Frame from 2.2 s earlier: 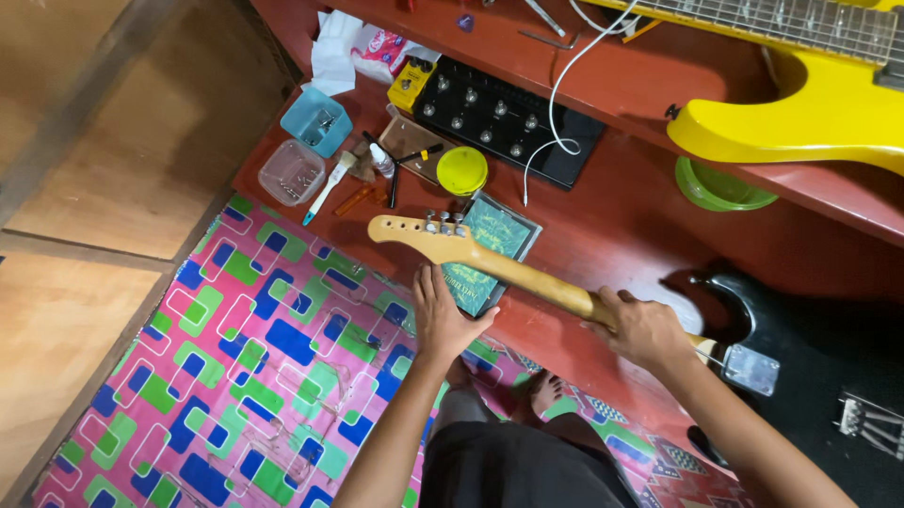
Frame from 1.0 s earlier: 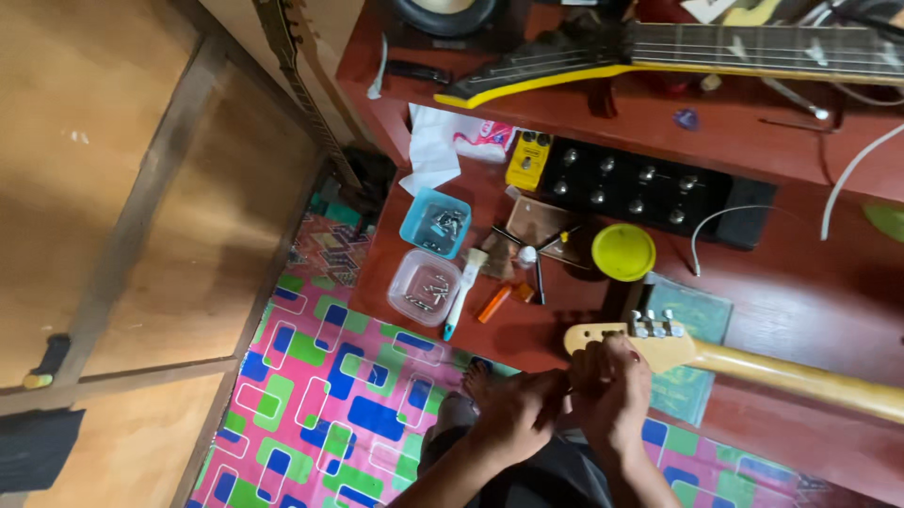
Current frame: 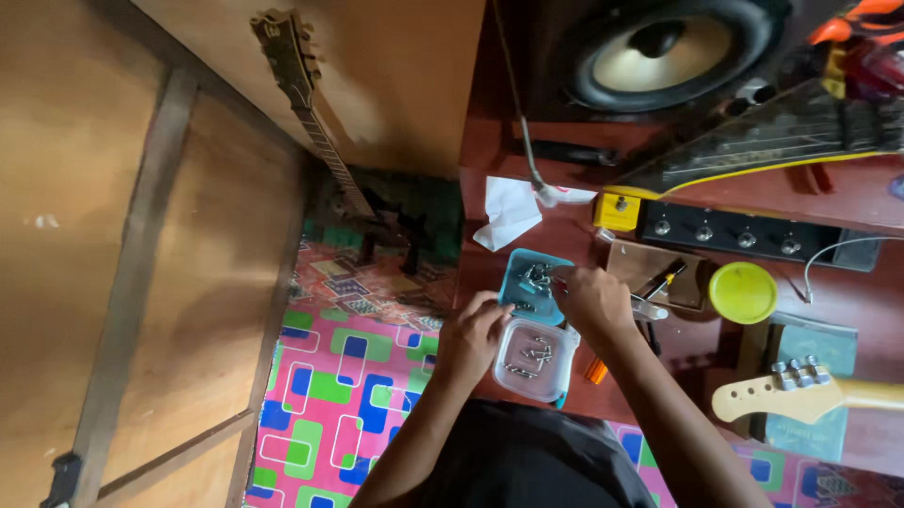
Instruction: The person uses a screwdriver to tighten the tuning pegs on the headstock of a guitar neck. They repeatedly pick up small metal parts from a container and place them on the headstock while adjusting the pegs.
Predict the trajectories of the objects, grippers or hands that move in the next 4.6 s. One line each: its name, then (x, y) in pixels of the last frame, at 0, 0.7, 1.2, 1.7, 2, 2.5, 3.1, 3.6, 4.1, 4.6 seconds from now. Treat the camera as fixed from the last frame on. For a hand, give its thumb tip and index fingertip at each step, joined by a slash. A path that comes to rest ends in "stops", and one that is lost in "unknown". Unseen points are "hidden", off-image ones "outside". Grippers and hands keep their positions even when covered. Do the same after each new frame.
red-handled screwdriver: (565, 286) (561, 285) (533, 297) (567, 287) (589, 281) (592, 279) (581, 273) (561, 292) (765, 466) (829, 420)
left hand: (506, 317)/(512, 311) (501, 314)/(507, 316) (494, 314)/(509, 300) (495, 311)/(503, 305) (497, 309)/(501, 302) (498, 312)/(500, 302) (496, 312)/(501, 305) (501, 317)/(511, 298) (721, 447)/(728, 440) (778, 408)/(788, 406)
right hand: (559, 288)/(566, 289) (574, 294)/(579, 300) (528, 303)/(524, 293) (544, 289)/(533, 284) (519, 301)/(527, 308) (524, 305)/(531, 306) (513, 306)/(523, 310) (547, 306)/(581, 303) (722, 445)/(726, 468) (806, 428)/(804, 419)

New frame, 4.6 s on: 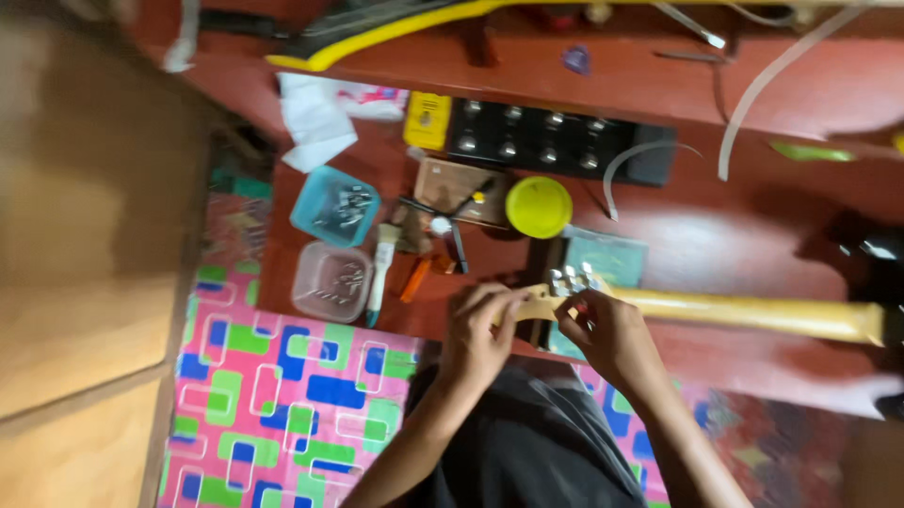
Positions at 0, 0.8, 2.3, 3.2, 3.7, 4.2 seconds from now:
red-handled screwdriver: (582, 316) hidden (326, 203) (569, 279) (568, 279) (581, 274)
chrome tuning peg: hidden hidden (325, 205) (541, 272) stops
left hand: (514, 301)/(524, 298) (301, 243)/(300, 229) (298, 213)/(307, 211) (537, 280)/(539, 268) (535, 278)/(544, 265) (538, 268)/(530, 251)
right hand: (559, 324)/(564, 317) (343, 234)/(347, 226) (298, 226)/(332, 218) (539, 294)/(550, 302) (545, 294)/(565, 300) (556, 292)/(567, 286)

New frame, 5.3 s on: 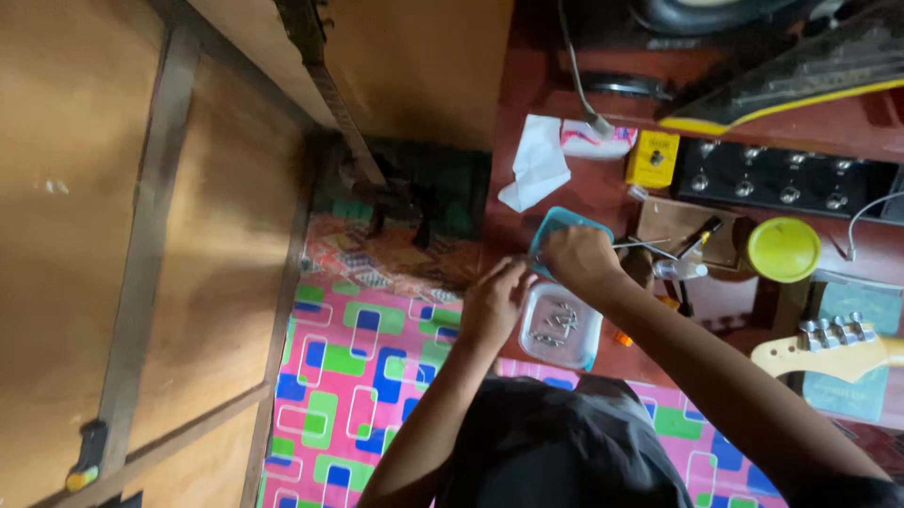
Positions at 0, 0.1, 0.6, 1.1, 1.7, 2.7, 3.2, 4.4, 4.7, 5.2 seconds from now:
black electric guitar with maple neck: (876, 351) (876, 351) (876, 351) (876, 351) (876, 351) outside outside outside stops
red-handled screwdriver: (621, 246) (622, 240) (631, 241) (710, 322) outside (865, 364) (861, 365) outside outside outside
left hand: (537, 276)/(534, 268) (536, 271)/(535, 262) (531, 269)/(534, 260) (631, 324)/(637, 313) outside (824, 352)/(845, 328) (812, 356)/(839, 339) (824, 350)/(824, 340) (825, 353)/(823, 341) (833, 353)/(827, 340)
right hand: (559, 250)/(558, 256) (557, 247)/(559, 255) (544, 255)/(559, 251) (654, 330)/(655, 311) (883, 414)/(876, 413) (836, 358)/(840, 348) (840, 359)/(846, 351) outside stops

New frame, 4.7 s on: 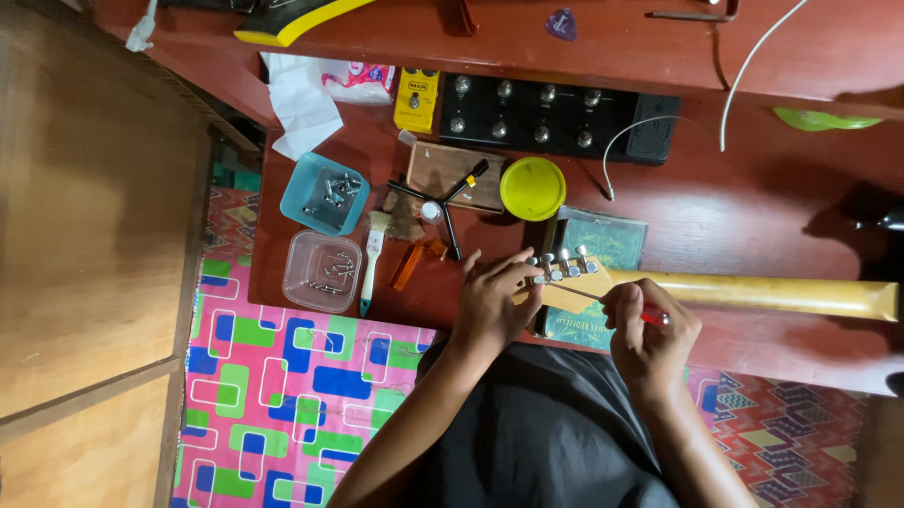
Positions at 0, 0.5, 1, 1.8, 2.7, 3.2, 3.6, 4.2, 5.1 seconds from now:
black electric guitar with maple neck: (770, 292) (772, 292) (730, 293) stops
red-handled screwdriver: (644, 315) (641, 311) (605, 300) (617, 294) (588, 293) (584, 281) (570, 288) (503, 255) (413, 209)
left hand: (538, 287)/(539, 276) (539, 286)/(540, 274) (583, 304)/(584, 274) (580, 298)/(598, 268) (594, 296)/(599, 284) (584, 290)/(595, 276) (586, 298)/(596, 284) (590, 294)/(596, 274) (424, 230)/(434, 207)
right hand: (631, 283)/(601, 314) (632, 281)/(601, 309) (587, 286)/(593, 294) (598, 311)/(599, 292) (602, 304)/(601, 294) (606, 285)/(593, 262) (587, 295)/(590, 282) (606, 286)/(619, 287) (528, 282)/(537, 271)

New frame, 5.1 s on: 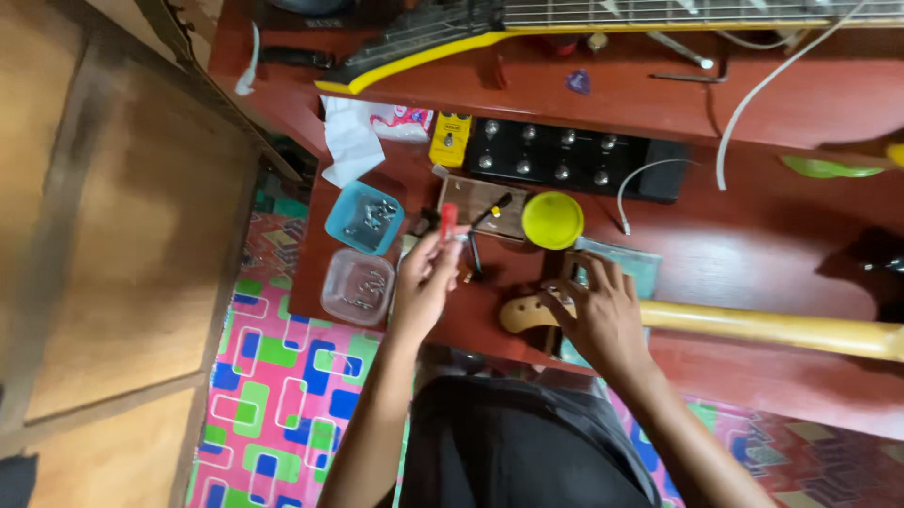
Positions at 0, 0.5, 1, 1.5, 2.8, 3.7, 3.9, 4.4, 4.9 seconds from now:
red-handled screwdriver: (446, 229) (273, 195) (272, 216) (310, 235) (515, 298) (313, 260) (282, 245) (248, 229) (254, 233)
chrome tuning peg: hidden hidden hidden (335, 260) (541, 299) stops
left hand: (456, 247)/(465, 228) (278, 206)/(294, 195) (273, 229)/(290, 222) (320, 250)/(323, 244) (533, 309)/(518, 308) (332, 265)/(329, 261) (293, 254)/(293, 245) (254, 235)/(260, 239) (256, 246)/(270, 246)
right hand: (546, 302)/(555, 292) (422, 254)/(425, 241) (387, 219)/(388, 227) (326, 256)/(324, 246) (526, 301)/(523, 292) (463, 283)/(466, 274) (372, 251)/(370, 241) (379, 226)/(376, 232) (325, 232)/(327, 222)

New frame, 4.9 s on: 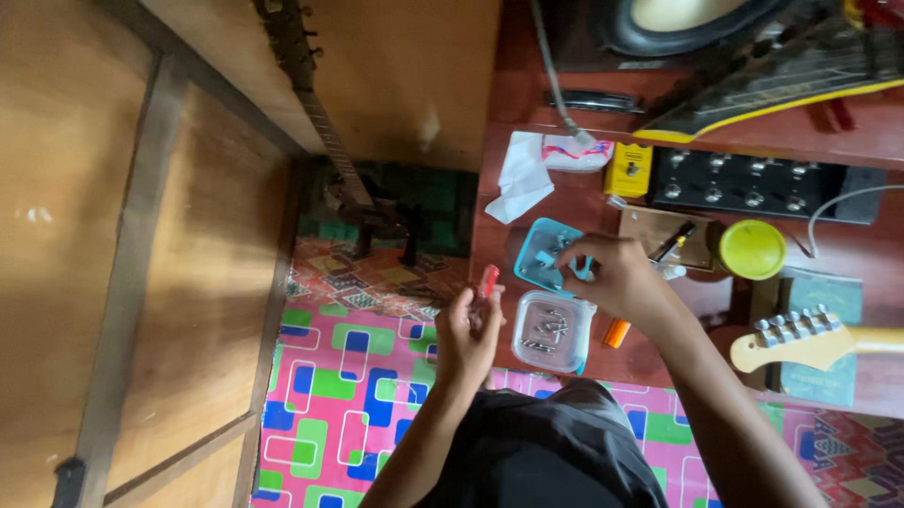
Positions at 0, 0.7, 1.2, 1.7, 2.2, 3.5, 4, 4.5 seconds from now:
black electric guitar with maple neck: (869, 340) (869, 340) (902, 344) outside (901, 339) (886, 338) (892, 339) outside
red-handled screwdriver: (486, 285) (793, 359) (778, 343) (787, 346) (773, 352) outside outside outside
chrome tuning peg: (767, 334) (767, 334) (764, 327) (771, 326) (752, 326) (780, 337) (777, 335) outside
left hand: (496, 300)/(503, 299) (778, 365)/(796, 347) (767, 350)/(789, 334) (781, 350)/(799, 341) (760, 360)/(778, 342) (795, 349)/(792, 328) (791, 351)/(790, 329) outside
right hand: (557, 278)/(561, 268) (783, 357)/(789, 354) (778, 359)/(784, 351) (772, 358)/(781, 356) (797, 360)/(792, 367) outside outside (891, 357)/outside

